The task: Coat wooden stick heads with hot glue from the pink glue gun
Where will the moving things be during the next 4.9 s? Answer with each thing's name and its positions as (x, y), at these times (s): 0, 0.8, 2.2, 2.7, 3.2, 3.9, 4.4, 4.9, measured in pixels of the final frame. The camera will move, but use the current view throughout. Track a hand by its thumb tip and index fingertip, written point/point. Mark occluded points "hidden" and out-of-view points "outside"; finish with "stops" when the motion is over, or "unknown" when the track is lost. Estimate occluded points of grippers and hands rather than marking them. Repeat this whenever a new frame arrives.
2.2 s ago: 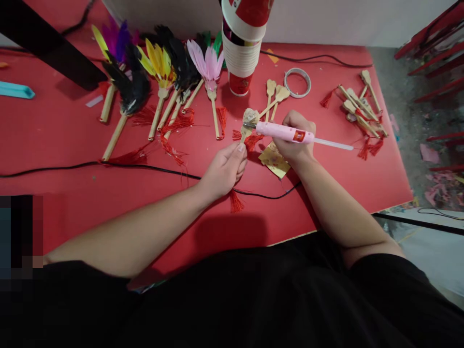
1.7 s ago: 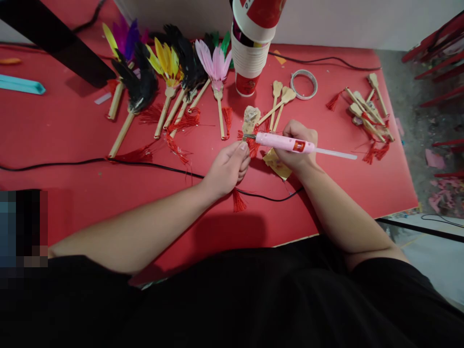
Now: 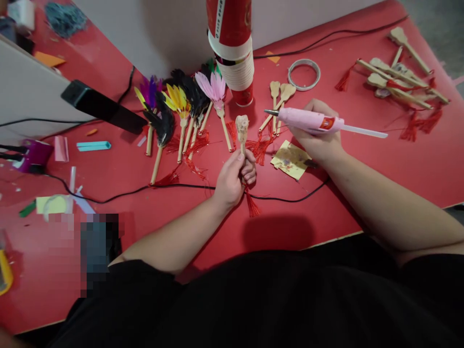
pink hot glue gun: (310, 121) (301, 128) (322, 97) (320, 98) (319, 98) (320, 97) (323, 97) (326, 98)
wooden stick with red tassel: (243, 143) (249, 148) (256, 154) (241, 141) (238, 145) stops
glue-stained yellow paper square: (291, 159) (291, 159) (291, 159) (291, 159) (289, 160) (272, 129) (293, 159) (301, 177)
left hand: (248, 143)/(247, 162) (261, 154)/(254, 161) (265, 164)/(260, 170) (246, 148)/(243, 139) (281, 164)/(277, 156) (262, 121)/(277, 135) (294, 164)/(296, 144) (294, 176)/(297, 161)
right hand: (279, 125)/(305, 123) (271, 135)/(291, 133) (299, 114)/(309, 117) unknown

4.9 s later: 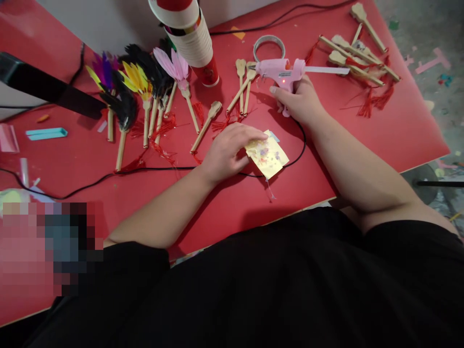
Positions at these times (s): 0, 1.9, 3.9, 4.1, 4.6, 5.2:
glue-stained yellow paper square: (267, 155) (264, 151) (256, 127) (253, 135) (254, 131) (251, 124)
left hand: (262, 155)/(265, 140) (254, 148)/(265, 143) (258, 132)/(252, 119) (260, 137)/(256, 124) (251, 121)/(254, 126) (248, 115)/(246, 120)

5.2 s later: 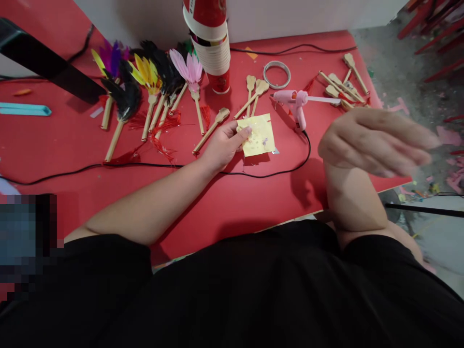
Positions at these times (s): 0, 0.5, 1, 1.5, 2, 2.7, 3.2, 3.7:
glue-stained yellow paper square: (257, 134) (251, 132) (249, 127) (249, 125) (254, 123) (242, 107) (243, 107) (242, 111)
left hand: (256, 126)/(251, 130) (252, 125)/(252, 120) (251, 121)/(250, 117) (248, 120)/(248, 118) (250, 124)/(250, 121) (234, 109)/(238, 106) (233, 111)/(233, 106) (241, 118)/(237, 111)
right hand: (283, 153)/(280, 136) (258, 143)/(262, 135) (254, 142)/(260, 137) (254, 139)/(259, 133) (251, 139)/(256, 129) (249, 142)/(252, 148) (257, 181)/(258, 182) unknown

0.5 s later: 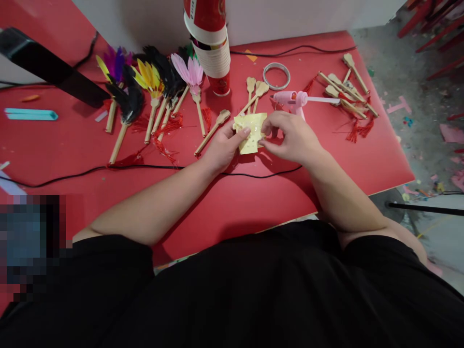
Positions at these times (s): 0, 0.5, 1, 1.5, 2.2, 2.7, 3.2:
glue-stained yellow paper square: (251, 132) (248, 128) (249, 126) (254, 124) (242, 108) (242, 109) (241, 112)
left hand: (252, 126)/(252, 121) (250, 122)/(250, 118) (248, 121)/(248, 119) (250, 125)/(250, 122) (234, 110)/(238, 108) (233, 112)/(233, 108) (241, 119)/(237, 112)
right hand: (258, 144)/(262, 136) (254, 143)/(260, 138) (254, 139)/(259, 133) (251, 139)/(256, 130) (249, 142)/(252, 149) (257, 181)/(258, 182) unknown

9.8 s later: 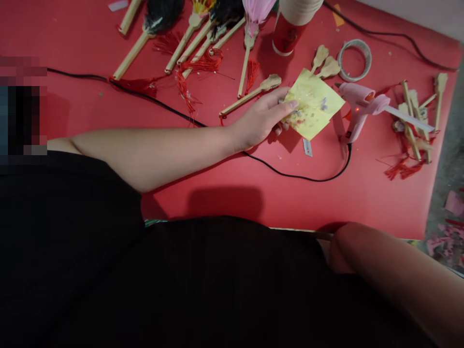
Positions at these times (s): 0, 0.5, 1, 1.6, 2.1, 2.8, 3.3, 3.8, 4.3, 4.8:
glue-stained yellow paper square: (312, 104) (313, 106) (298, 110) (288, 123) (286, 123) (288, 123) (286, 123) (286, 123) (287, 124) (291, 122)
small yellow paper scrap: hidden hidden hidden hidden hidden hidden hidden hidden (327, 109) (338, 107)
left hand: (303, 99)/(300, 105) (301, 101)/(299, 104) (303, 105)/(301, 100) (304, 118)/(286, 118) (300, 119)/(280, 117) (302, 119)/(279, 115) (304, 120)/(283, 117) (302, 122)/(284, 113) (300, 119)/(286, 110) (297, 114)/(290, 105)

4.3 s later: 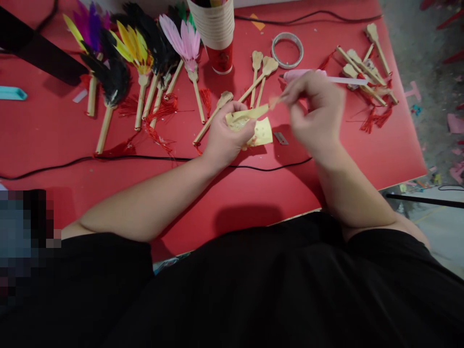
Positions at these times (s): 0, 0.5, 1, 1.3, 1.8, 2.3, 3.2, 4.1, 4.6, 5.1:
glue-stained yellow paper square: (252, 127) (255, 123) (257, 124) (255, 122) (266, 100) (266, 97) (267, 100) (262, 110) (260, 109) (261, 105)
left hand: (259, 118)/(246, 115) (254, 115)/(249, 109) (256, 116)/(249, 113) (253, 114)/(248, 109) (254, 113)/(247, 104) (259, 116)/(248, 114) (262, 123)/(250, 115) (253, 118)/(249, 114) (255, 119)/(247, 124) (243, 109)/(251, 103)
right hand: (279, 92)/(294, 104) (274, 97)/(285, 99) (300, 100)/(313, 106) (257, 128)/(269, 109) (276, 99)/(277, 90) (259, 114)/(256, 107) (257, 127)/(262, 102) (260, 120)/(263, 121) (265, 115)/(267, 128) (266, 114)/(274, 97)

